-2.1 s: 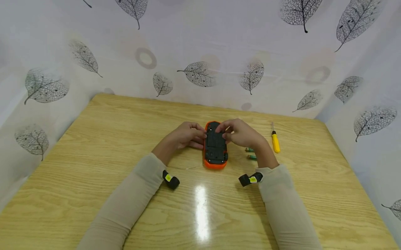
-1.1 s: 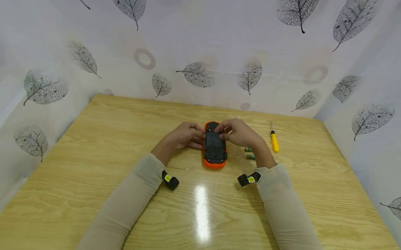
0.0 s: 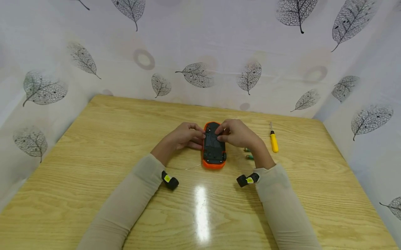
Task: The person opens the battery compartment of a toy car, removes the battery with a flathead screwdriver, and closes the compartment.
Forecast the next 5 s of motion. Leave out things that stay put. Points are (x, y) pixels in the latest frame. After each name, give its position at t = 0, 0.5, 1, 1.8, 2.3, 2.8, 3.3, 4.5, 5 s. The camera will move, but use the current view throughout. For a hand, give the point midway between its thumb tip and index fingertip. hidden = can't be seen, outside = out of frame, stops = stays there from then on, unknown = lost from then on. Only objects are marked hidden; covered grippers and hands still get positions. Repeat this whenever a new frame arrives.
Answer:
left hand: (205, 135) (205, 135) (205, 135) (205, 135) (205, 135) (205, 136) (202, 141) (205, 134) (209, 145)
right hand: (216, 136) (216, 137) (215, 138) (217, 138) (214, 147) (213, 155) (220, 155) (222, 155) (220, 158)

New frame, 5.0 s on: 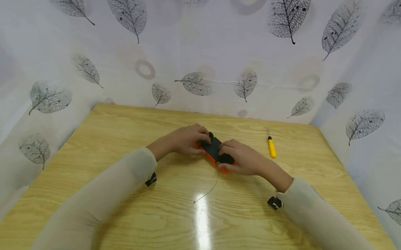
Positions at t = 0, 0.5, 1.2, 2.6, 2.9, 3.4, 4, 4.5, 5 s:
left hand: (207, 150) (207, 155) (204, 156) (197, 156) (197, 153) (194, 150) stops
right hand: (218, 163) (226, 159) (228, 160) (231, 159) (232, 157) (235, 150) stops

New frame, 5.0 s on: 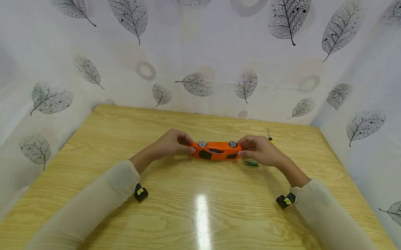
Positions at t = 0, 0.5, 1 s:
orange toy car: (217, 151) (215, 148) (213, 144)
left hand: (194, 149) (192, 145) (192, 138)
right hand: (237, 151) (235, 143) (232, 139)

